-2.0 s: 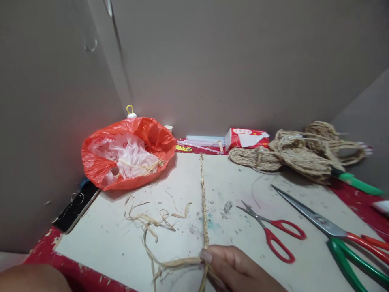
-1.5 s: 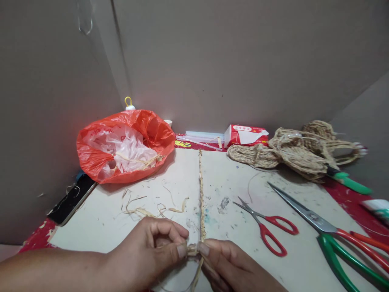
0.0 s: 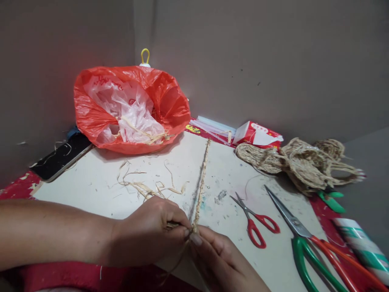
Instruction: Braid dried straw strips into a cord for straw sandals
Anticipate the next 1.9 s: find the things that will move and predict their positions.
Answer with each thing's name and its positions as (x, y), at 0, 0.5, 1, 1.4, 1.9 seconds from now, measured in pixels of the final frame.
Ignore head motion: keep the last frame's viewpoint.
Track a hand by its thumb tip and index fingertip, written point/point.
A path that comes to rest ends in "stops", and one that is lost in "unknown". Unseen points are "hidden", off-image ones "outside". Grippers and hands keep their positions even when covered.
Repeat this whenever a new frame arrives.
left hand: (183, 231)/(193, 243) (186, 243)/(189, 251) (191, 250)/(192, 255) (191, 235)/(197, 229) (190, 232)/(190, 243)
right hand: (192, 236)/(179, 247) (191, 232)/(191, 261) (191, 233)/(188, 258) (191, 234)/(185, 252) (193, 234)/(194, 255)

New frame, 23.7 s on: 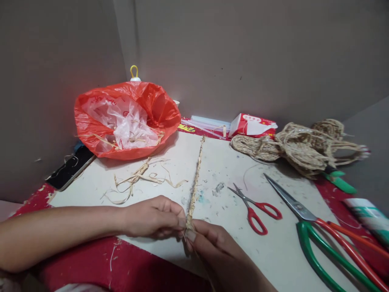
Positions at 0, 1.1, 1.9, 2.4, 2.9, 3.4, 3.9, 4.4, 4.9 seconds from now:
braided straw cord: (193, 201) (186, 200) (176, 208) (180, 204) (183, 208) (187, 211) (187, 215) (188, 213) (189, 212)
left hand: (193, 226)/(182, 235) (184, 231)/(177, 242) (181, 232)/(172, 243) (179, 228)/(176, 242) (189, 245)/(180, 256) (191, 254)/(188, 249) (177, 232)/(184, 237) (190, 236)/(181, 247) (195, 234)/(185, 247)
right hand: (181, 230)/(189, 249) (181, 233)/(185, 254) (185, 231)/(181, 232) (177, 222)/(188, 246) (177, 224)/(182, 249) (175, 232)/(177, 252) (179, 232)/(180, 246) (184, 235)/(178, 246) (196, 236)/(198, 256)

